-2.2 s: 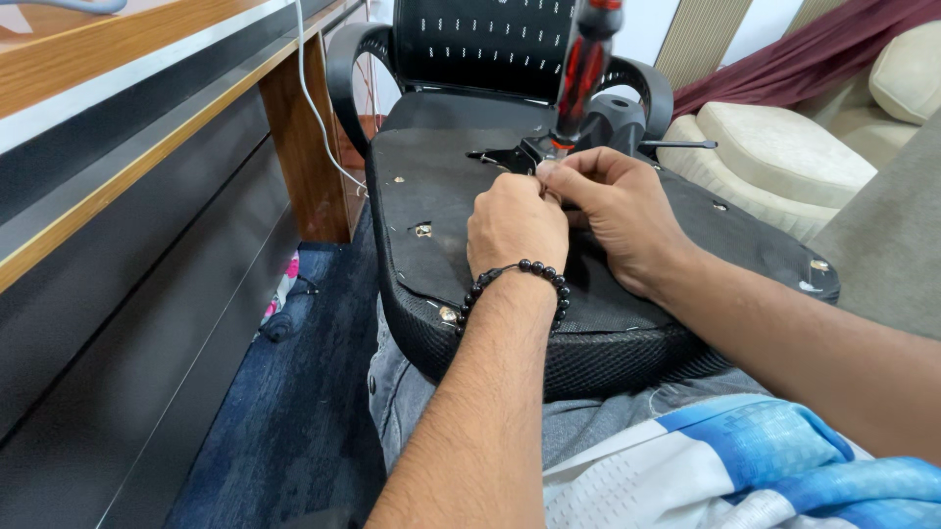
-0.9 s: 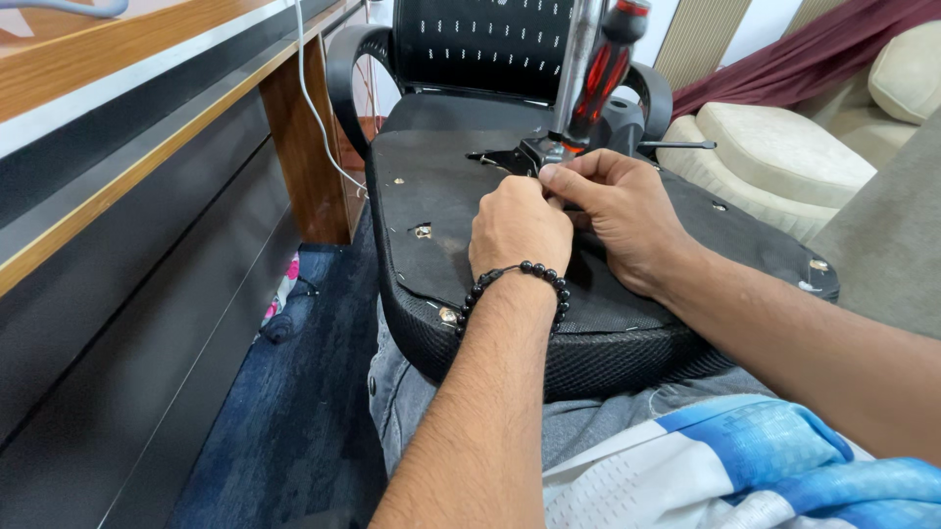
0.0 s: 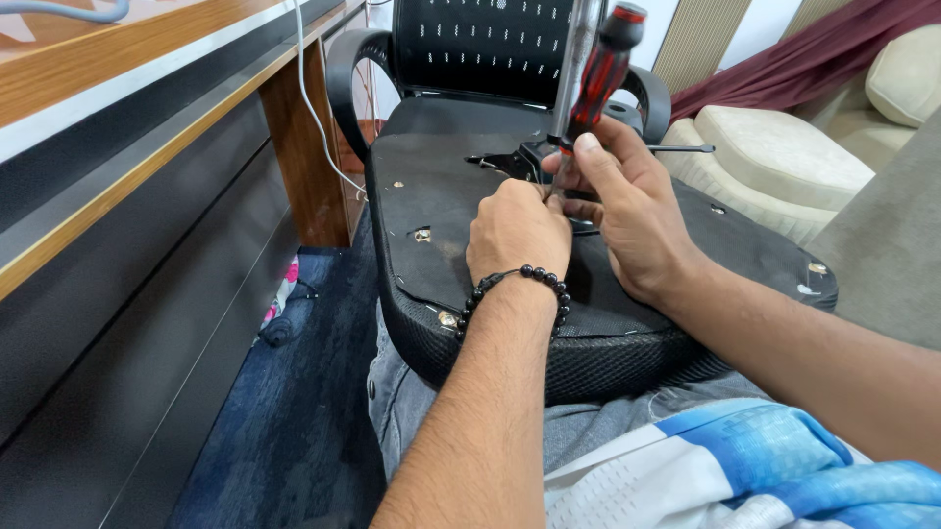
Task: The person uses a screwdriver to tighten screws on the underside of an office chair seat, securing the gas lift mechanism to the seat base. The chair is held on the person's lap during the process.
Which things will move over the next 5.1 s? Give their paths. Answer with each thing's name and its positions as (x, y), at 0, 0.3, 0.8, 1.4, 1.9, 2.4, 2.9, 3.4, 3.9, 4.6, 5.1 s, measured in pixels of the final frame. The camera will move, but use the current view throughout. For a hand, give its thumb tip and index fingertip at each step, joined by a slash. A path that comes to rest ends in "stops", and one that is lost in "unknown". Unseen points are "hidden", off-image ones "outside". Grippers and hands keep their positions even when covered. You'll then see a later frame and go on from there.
red and black screwdriver: (588, 107) (613, 121) (598, 123) (607, 141) (645, 181) (597, 146) (611, 158) (656, 144) (634, 148) (571, 115) (594, 132)
left hand: (561, 199)/(559, 208) (569, 196)/(568, 201) (586, 186)/(568, 206) (594, 181)/(582, 193) (611, 180)/(574, 165) (614, 177)/(572, 181) (619, 190)/(589, 163) (535, 216)/(533, 209) (532, 210)/(527, 207) (559, 189)/(551, 198) (585, 186)/(565, 182)
right hand: (589, 146)/(569, 131) (564, 153)/(598, 153) (622, 33)/(609, 46) (629, 90)/(639, 40) (589, 165)/(594, 174) (633, 139)/(690, 37) (639, 123)/(672, 81) (700, 97)/(747, 53) (668, 99)/(708, 50) (558, 73)/(603, 41) (585, 80)/(639, 16)

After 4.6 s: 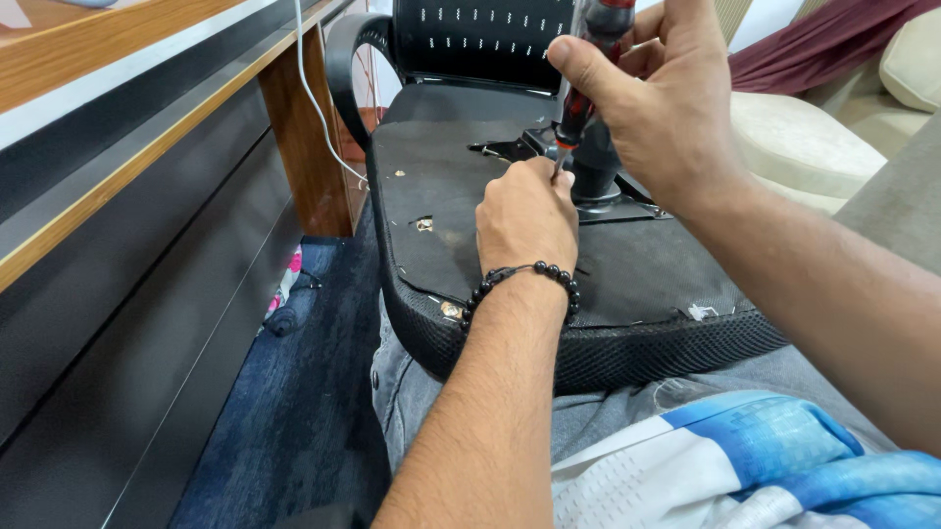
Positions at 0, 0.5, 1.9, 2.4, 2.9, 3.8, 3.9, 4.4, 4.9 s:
red and black screwdriver: (578, 97) (602, 114) (601, 118) (604, 124) (608, 120) (603, 104) (600, 102) (610, 104) (601, 102)
left hand: (564, 174)/(555, 183) (591, 171)/(570, 167) (585, 170)/(569, 195) (584, 174)/(572, 197) (584, 181)/(568, 191) (578, 166)/(568, 173) stops
right hand: (565, 51)/(612, 17) (594, 58)/outside (625, 93)/(672, 28) (625, 92)/(685, 45) (653, 109)/(679, 15) (625, 77)/outside (631, 84)/outside (628, 54)/outside (603, 69)/(645, 10)

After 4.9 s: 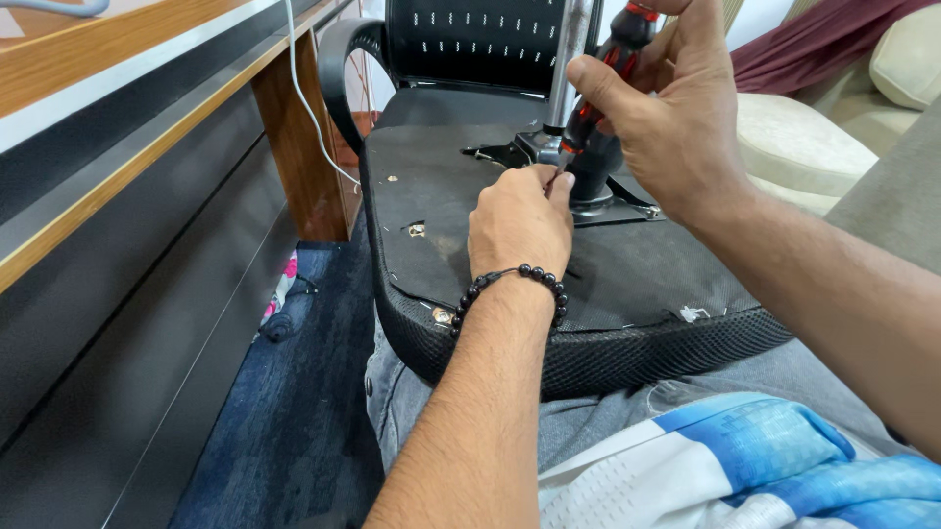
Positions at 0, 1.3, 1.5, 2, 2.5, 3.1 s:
red and black screwdriver: (590, 107) (565, 112) (553, 124) (562, 110) (559, 105) (563, 100)
left hand: (567, 175)/(559, 180) (563, 178)/(551, 187) (551, 178)/(553, 191) (558, 173)/(549, 189) (553, 173)/(545, 187) (554, 180)/(541, 190)
right hand: (590, 76)/(631, 17) (539, 68)/outside (553, 93)/(562, 6) (564, 79)/outside (569, 80)/outside (572, 86)/outside

